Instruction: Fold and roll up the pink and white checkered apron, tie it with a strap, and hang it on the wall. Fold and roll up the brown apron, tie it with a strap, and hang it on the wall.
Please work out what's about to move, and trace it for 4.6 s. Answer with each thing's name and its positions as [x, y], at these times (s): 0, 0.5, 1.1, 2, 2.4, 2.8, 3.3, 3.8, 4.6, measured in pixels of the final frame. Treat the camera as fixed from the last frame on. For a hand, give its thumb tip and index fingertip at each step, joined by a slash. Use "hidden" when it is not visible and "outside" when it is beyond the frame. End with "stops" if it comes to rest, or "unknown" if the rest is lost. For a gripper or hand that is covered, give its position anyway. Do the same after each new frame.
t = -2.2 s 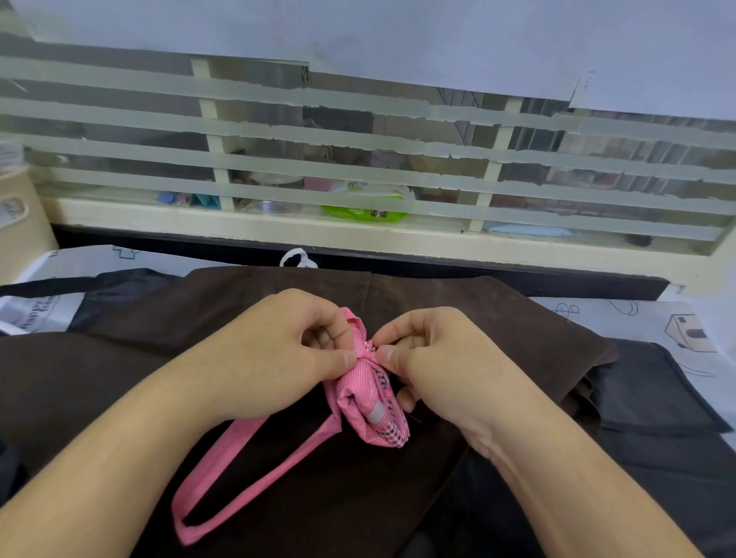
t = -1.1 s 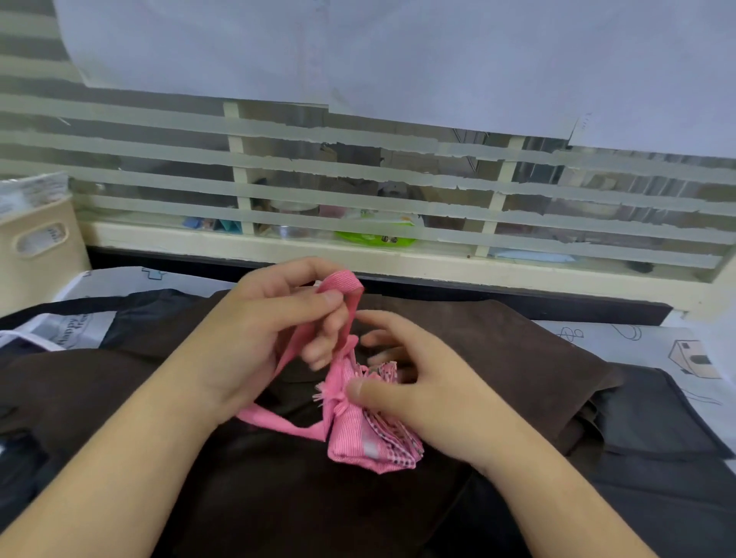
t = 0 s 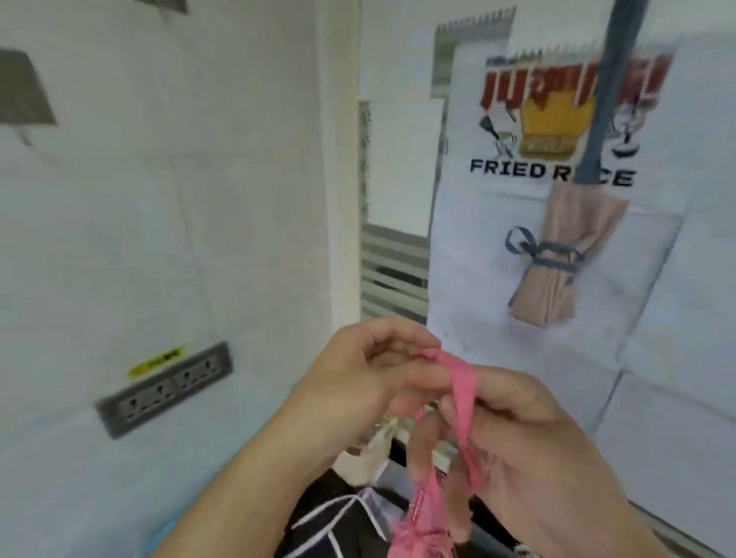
pink and white checkered apron: [423, 538] outside outside hidden hidden hidden hidden hidden hidden
brown apron: outside outside outside outside outside outside outside outside [571, 501]
left hand: [437, 381]/[436, 357] outside outside [375, 389]/[380, 384] outside outside outside [713, 352]/outside outside
right hand: [428, 419]/[398, 386] outside outside [463, 472]/[435, 463] outside outside outside outside outside

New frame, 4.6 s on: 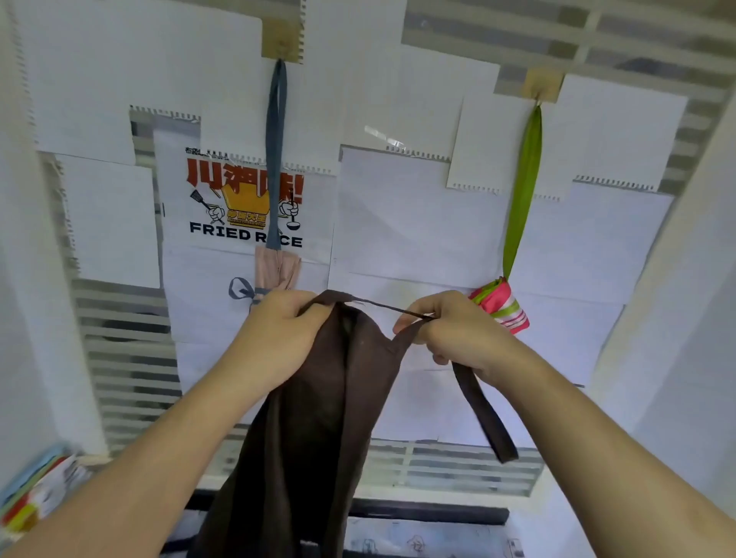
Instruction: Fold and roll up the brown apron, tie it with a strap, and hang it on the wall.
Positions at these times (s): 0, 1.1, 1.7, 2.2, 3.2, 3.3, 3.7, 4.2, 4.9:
brown apron: [305, 460] [300, 441] [353, 486] [312, 466] [367, 494] [385, 477] [338, 499] [389, 539] [349, 522]
left hand: [326, 298]/[335, 322] [312, 268]/[329, 280] [382, 357]/[399, 321] [338, 336]/[343, 350] [257, 409]/[277, 406] [255, 350]/[269, 343] [228, 478]/[217, 480] [369, 427]/[384, 428] [326, 435]/[307, 423]
right hand: [412, 338]/[397, 334] [329, 516]/[300, 465] [356, 362]/[331, 350] [441, 439]/[447, 448] [469, 435]/[483, 433] [511, 349]/[500, 349] [475, 434]/[472, 444] [391, 431]/[403, 431] [483, 468]/[494, 465]

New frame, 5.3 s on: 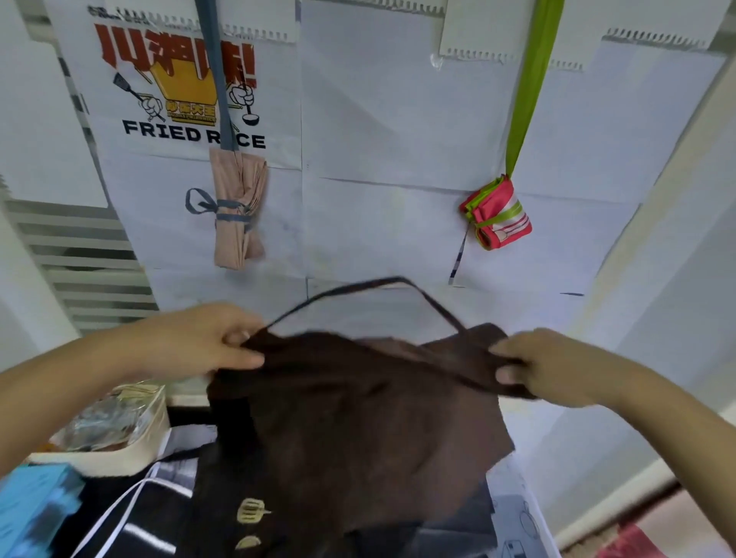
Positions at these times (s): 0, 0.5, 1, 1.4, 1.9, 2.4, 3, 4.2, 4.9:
brown apron: [357, 431] [358, 480] [363, 515] [344, 515] outside [342, 551] outside outside outside
left hand: [275, 360]/[279, 353] [284, 374]/[279, 377] [315, 423]/[302, 398] [329, 482]/[326, 447] outside outside/[216, 541] outside outside outside
right hand: [496, 372]/[506, 381] [485, 383]/[484, 390] [422, 430]/[425, 402] [370, 496]/[378, 462] outside outside/[367, 557] outside/[374, 555] outside outside

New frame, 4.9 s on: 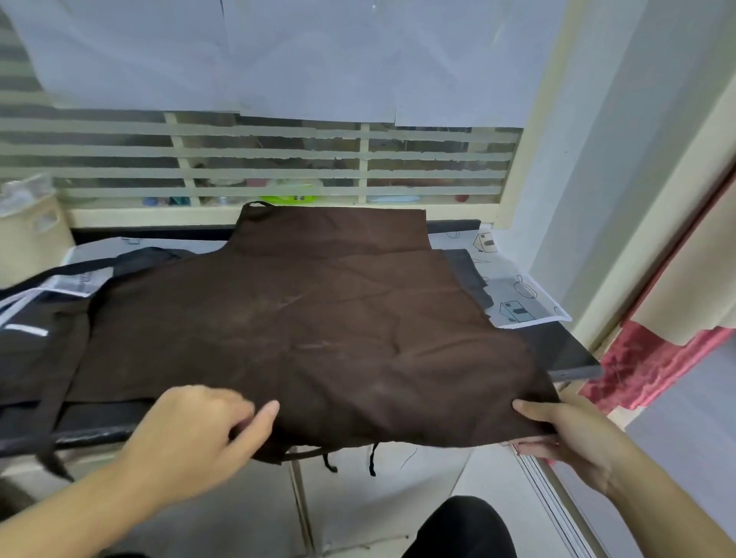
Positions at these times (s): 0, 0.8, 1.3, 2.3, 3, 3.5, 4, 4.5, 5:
brown apron: [322, 334] [313, 367] [325, 341] [334, 306] [316, 291] [318, 298] [313, 299] [295, 304] [304, 313]
left hand: [274, 409]/[221, 441] [230, 495]/[219, 513] [138, 370]/[51, 412] [252, 282]/[243, 242] [178, 364]/[192, 342] [63, 366]/[112, 345] [107, 359]/[120, 352] [19, 343]/[71, 339] [94, 344]/[103, 338]
right hand: [513, 409]/[508, 404] [540, 437]/[543, 446] [631, 339]/[618, 341] [416, 261]/[427, 236] [451, 348]/[432, 332] [507, 340]/[499, 338] [358, 324]/[355, 323] [369, 328]/[359, 321] [285, 268]/[265, 254]

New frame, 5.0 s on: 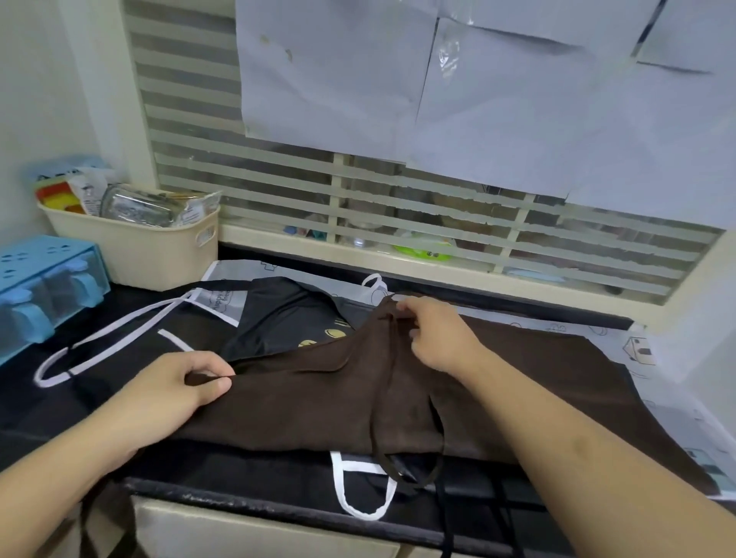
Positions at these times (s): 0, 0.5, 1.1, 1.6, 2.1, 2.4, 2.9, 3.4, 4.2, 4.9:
brown apron: [443, 403] [415, 384] [473, 376] [486, 379] [476, 358] [446, 374] [477, 385] [478, 384] [464, 386] [452, 375]
left hand: [232, 383]/[243, 381] [228, 365]/[218, 387] [305, 374]/[306, 362] [379, 416]/[353, 355] [374, 411]/[350, 354] [374, 416]/[355, 354] [401, 380]/[412, 353] [464, 435]/[449, 377] [456, 448]/[440, 384] [391, 424]/[406, 404]
right hand: [420, 337]/[399, 315] [403, 285]/[407, 297] [389, 341]/[403, 354] [401, 362]/[400, 381] [275, 271]/[269, 248] [461, 407]/[450, 371] [557, 401]/[559, 361] [626, 441]/[624, 404] [512, 468]/[487, 424] [556, 485]/[518, 443]

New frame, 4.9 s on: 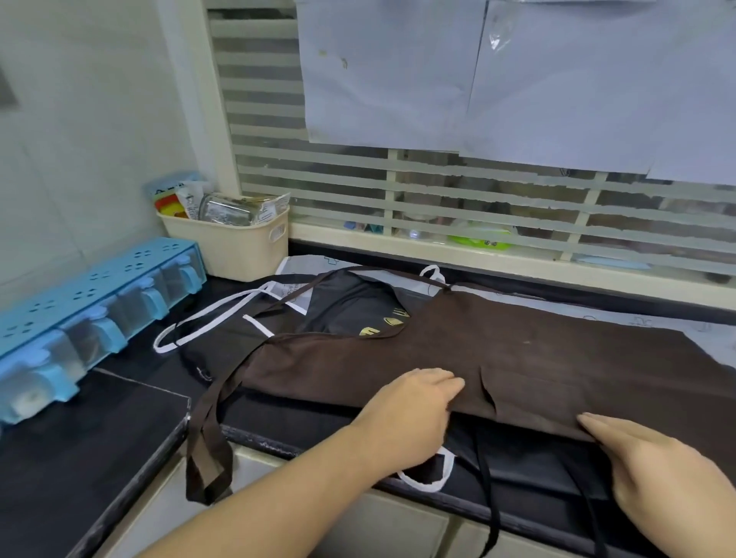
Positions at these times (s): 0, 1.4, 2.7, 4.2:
brown apron: [506, 362] [521, 363] [502, 334] [506, 333]
left hand: [441, 404]/[457, 388] [339, 357]/[348, 351] [493, 335]/[491, 308] [504, 332]/[497, 307]
right hand: [626, 485]/[582, 437] outside [580, 315]/[585, 289] [526, 340]/[522, 316]

